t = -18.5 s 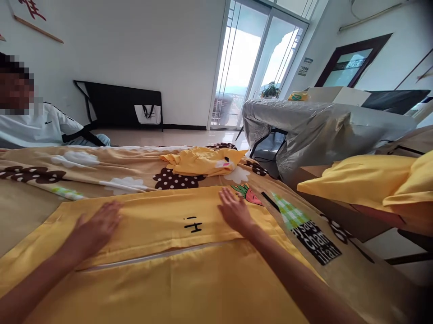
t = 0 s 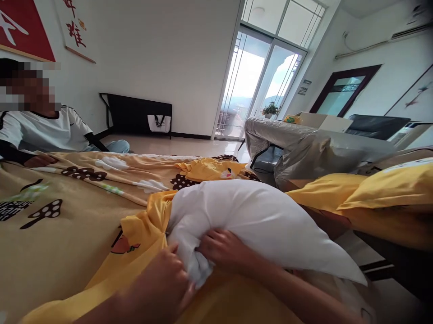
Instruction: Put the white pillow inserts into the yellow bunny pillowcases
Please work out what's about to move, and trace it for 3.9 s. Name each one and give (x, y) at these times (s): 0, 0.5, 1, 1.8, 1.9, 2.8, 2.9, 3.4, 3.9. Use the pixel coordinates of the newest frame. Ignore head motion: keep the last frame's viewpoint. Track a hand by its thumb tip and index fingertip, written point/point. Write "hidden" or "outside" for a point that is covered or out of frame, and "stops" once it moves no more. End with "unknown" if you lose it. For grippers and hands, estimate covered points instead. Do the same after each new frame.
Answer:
yellow bunny pillowcase: (142, 252) (145, 252) (144, 301) (129, 292) (125, 294) (132, 228) (135, 220) (147, 214) (147, 237)
white pillow insert with navy band: (254, 225) (257, 232) (253, 240) (245, 256) (246, 257) (235, 246) (240, 241) (236, 245) (237, 238)
left hand: (189, 282)/(174, 295) (194, 267)/(186, 276) (178, 262)/(172, 268) (157, 209)/(165, 206) (152, 195)/(161, 191) (178, 204)/(178, 207) (185, 197)/(186, 195) (194, 205)/(198, 201) (181, 194)/(180, 199)
right hand: (205, 252)/(201, 250) (200, 270)/(198, 268) unknown

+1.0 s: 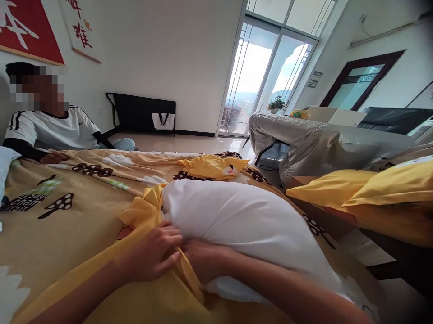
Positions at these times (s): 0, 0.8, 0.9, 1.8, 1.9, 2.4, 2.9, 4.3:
yellow bunny pillowcase: (145, 283) (134, 276) (130, 278) (136, 220) (139, 212) (150, 207) (150, 228) (134, 244)
white pillow insert with navy band: (252, 234) (243, 249) (243, 249) (233, 239) (238, 235) (235, 238) (236, 232) (238, 225)
left hand: (178, 251)/(172, 257) (159, 202)/(167, 200) (154, 190)/(163, 186) (179, 198)/(179, 201) (185, 191)/(187, 190) (194, 199)/(199, 196) (182, 189)/(181, 194) (164, 295)/(162, 281)

